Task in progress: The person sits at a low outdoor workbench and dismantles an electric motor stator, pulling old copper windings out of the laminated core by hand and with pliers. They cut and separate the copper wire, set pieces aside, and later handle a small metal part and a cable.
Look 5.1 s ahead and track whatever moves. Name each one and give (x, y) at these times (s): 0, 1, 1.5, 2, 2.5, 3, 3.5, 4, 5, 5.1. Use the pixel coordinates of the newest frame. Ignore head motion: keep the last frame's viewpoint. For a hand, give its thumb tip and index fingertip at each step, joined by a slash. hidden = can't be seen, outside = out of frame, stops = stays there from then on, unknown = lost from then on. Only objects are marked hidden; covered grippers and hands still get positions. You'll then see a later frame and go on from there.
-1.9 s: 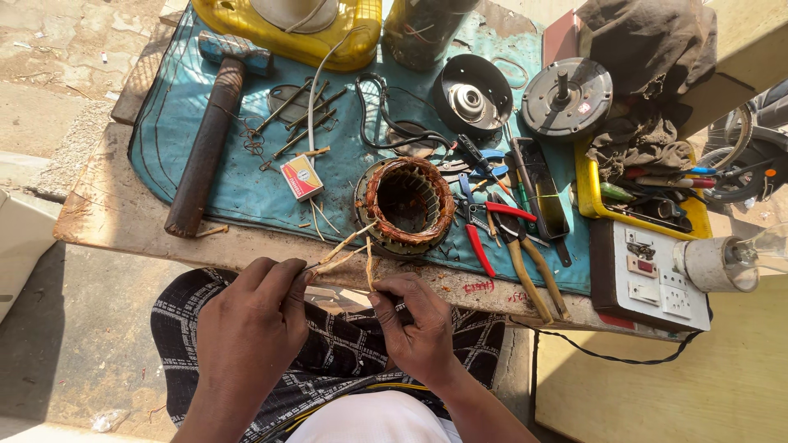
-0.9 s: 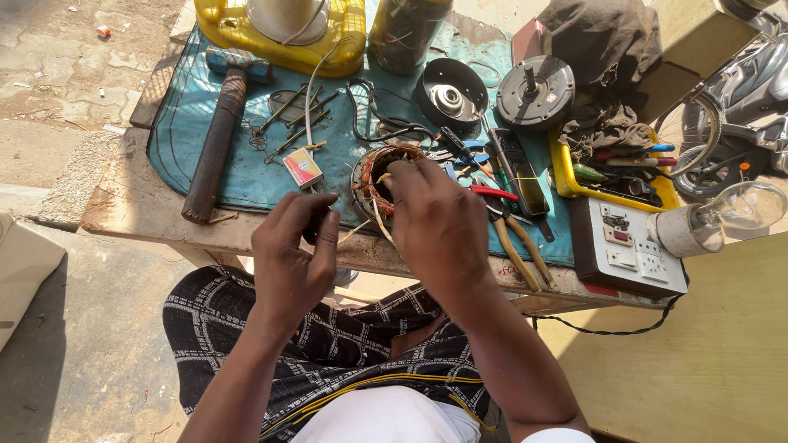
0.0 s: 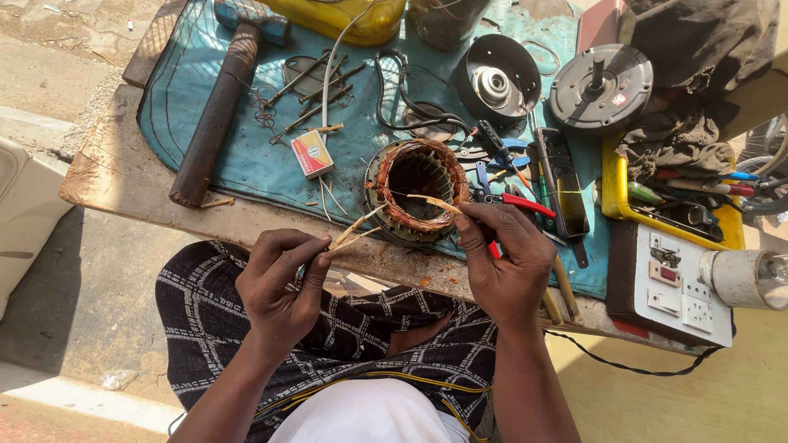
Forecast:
sleeved copper stator wire: (440, 204) (448, 210) (437, 212) (440, 213) (438, 215) (441, 217) (443, 225) (455, 245) (448, 230) (449, 230)
left hand: (328, 253)/(324, 239) (324, 277)/(311, 270) (318, 273)/(305, 266) (335, 283)/(324, 278) (345, 290)/(335, 285) (349, 289)/(337, 286) (396, 329)/(399, 309) (363, 333)/(352, 300) (356, 228)/(346, 211) (357, 232)/(347, 214)
right hand: (460, 218)/(464, 204) (470, 227)/(477, 214) (455, 230)/(458, 214) (460, 232)/(464, 220) (456, 235)/(461, 222) (457, 235)/(462, 222) (454, 242)/(461, 226) (471, 262)/(477, 249) (465, 246)/(470, 233) (467, 246)/(477, 229)

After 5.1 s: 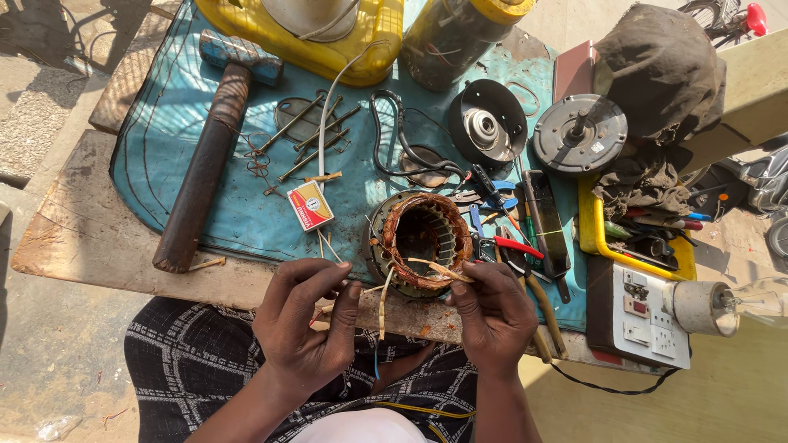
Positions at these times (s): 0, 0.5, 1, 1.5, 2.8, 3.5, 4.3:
sleeved copper stator wire: (441, 269) (432, 270) (423, 269) (430, 266) (428, 265) (424, 259) (422, 253)
left hand: (355, 283)/(346, 267) (362, 293)/(353, 277) (376, 280)/(378, 263) (395, 377)/(380, 360) (386, 286)/(418, 241) (388, 272)/(400, 257) (382, 267)/(399, 247)
right hand: (458, 285)/(468, 268) (446, 290)/(464, 264) (442, 288)/(447, 279) (446, 284)/(453, 274) (444, 282)/(449, 270) (431, 263)/(433, 253) (479, 284)/(497, 268)

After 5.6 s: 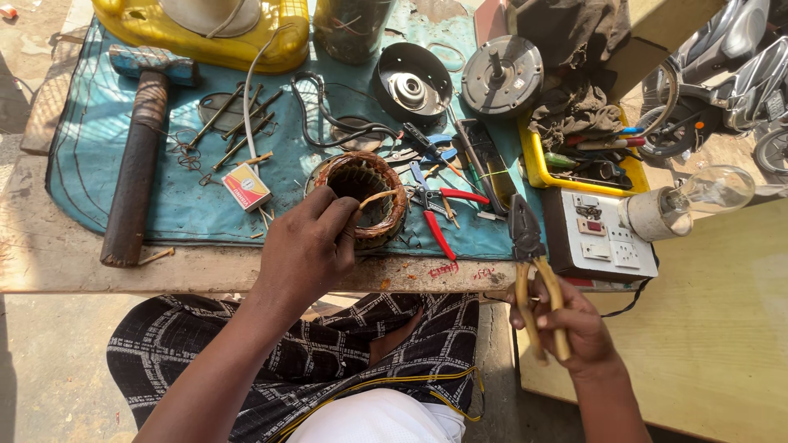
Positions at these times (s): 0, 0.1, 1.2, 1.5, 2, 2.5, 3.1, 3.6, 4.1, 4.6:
yellow-handled pliers: (533, 273) (511, 279) (438, 243) (436, 241) (436, 243) (439, 244) (431, 247) stops
right hand: (546, 321)/(525, 289) (526, 333)/(504, 296) (467, 279)/(450, 247) (464, 275)/(447, 245) (464, 284)/(448, 252) (462, 284)/(443, 247) (458, 287)/(439, 249) (458, 290)/(433, 246) (451, 289)/(430, 255) (453, 282)/(437, 247)

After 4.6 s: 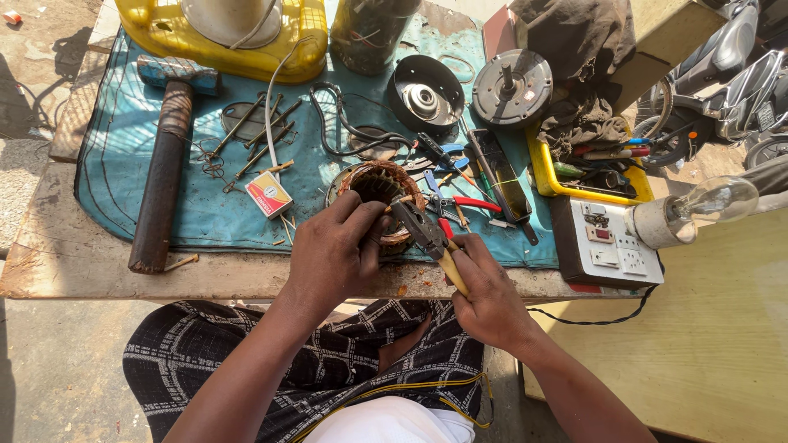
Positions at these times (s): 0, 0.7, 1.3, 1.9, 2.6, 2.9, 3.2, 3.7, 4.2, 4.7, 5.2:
yellow-handled pliers: (441, 255) (494, 244) (492, 223) (506, 239) stops
sleeved copper stator wire: (400, 201) (390, 209) (396, 211) (386, 222) (389, 220) (388, 223) (385, 223) (399, 227) (401, 224) (409, 226) (401, 234)
left hand: (385, 222)/(383, 211) (372, 221)/(372, 214) (373, 228)/(372, 217) (367, 235)/(373, 223) (355, 236)/(368, 203) (331, 236)/(340, 208) (348, 240)/(357, 216) (394, 239)/(383, 229) (394, 232)/(385, 226) (384, 252)/(394, 219) (383, 250)/(390, 223)
right hand: (464, 289)/(448, 254) (497, 293)/(488, 272) (474, 235)/(496, 223) (412, 217)/(395, 206) (418, 218)/(410, 204) (418, 222)/(411, 210) (414, 221)/(410, 209) (408, 226)/(402, 213) (410, 223)/(407, 209) (413, 231)/(416, 216) (396, 241)/(401, 226)

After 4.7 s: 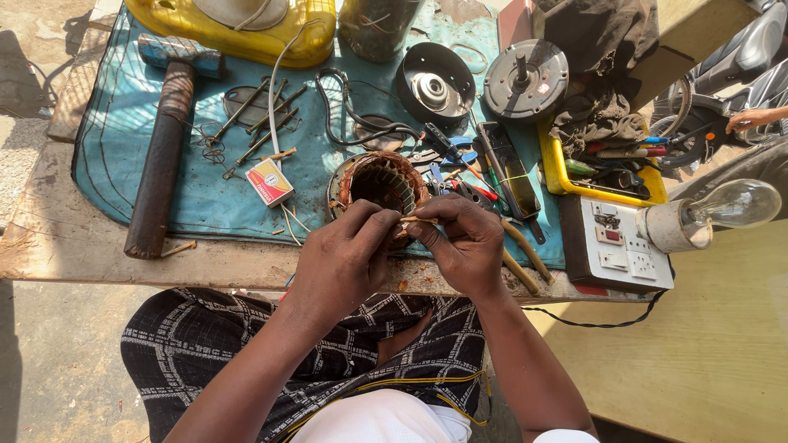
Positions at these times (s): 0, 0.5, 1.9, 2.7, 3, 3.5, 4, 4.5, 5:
sleeved copper stator wire: (412, 220) (404, 229) (398, 224) (401, 214) (398, 210) (396, 206) (389, 209) (396, 210) (394, 217)
left hand: (385, 247)/(397, 213) (384, 244)/(392, 217) (370, 249)/(391, 226) (371, 232)/(379, 223) (376, 224)/(375, 220) (372, 225)/(370, 218) (365, 226)/(361, 221) (373, 226)/(370, 221) (385, 225)/(382, 220)
right hand: (416, 226)/(420, 211) (399, 236)/(403, 220) (400, 215)/(399, 218) (420, 200)/(414, 203) (419, 199)/(412, 200) (519, 199)/(525, 192) (425, 238)/(446, 187) (425, 215)/(436, 169) (399, 217)/(396, 208)

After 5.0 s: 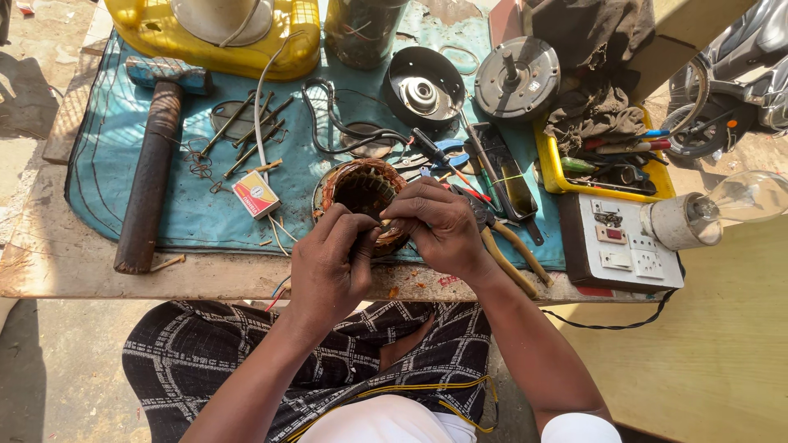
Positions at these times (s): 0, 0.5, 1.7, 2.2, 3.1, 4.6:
red-handled wire cutters: (472, 194) (472, 194) (472, 194) (452, 197) (444, 121) (325, 294)
sleeved copper stator wire: (385, 223) (402, 217) (384, 213) (384, 212) (382, 214) (407, 216)
left hand: (376, 231)/(372, 227) (396, 229)/(393, 216) (367, 221)/(360, 218) (369, 221)/(361, 218) (368, 222)/(360, 219) (379, 231)/(375, 229)
right hand: (391, 223)/(387, 214) (408, 214)/(409, 213) (440, 243)/(438, 174) (445, 209)/(438, 173) (464, 109)/(461, 121) (414, 307)/(394, 253)

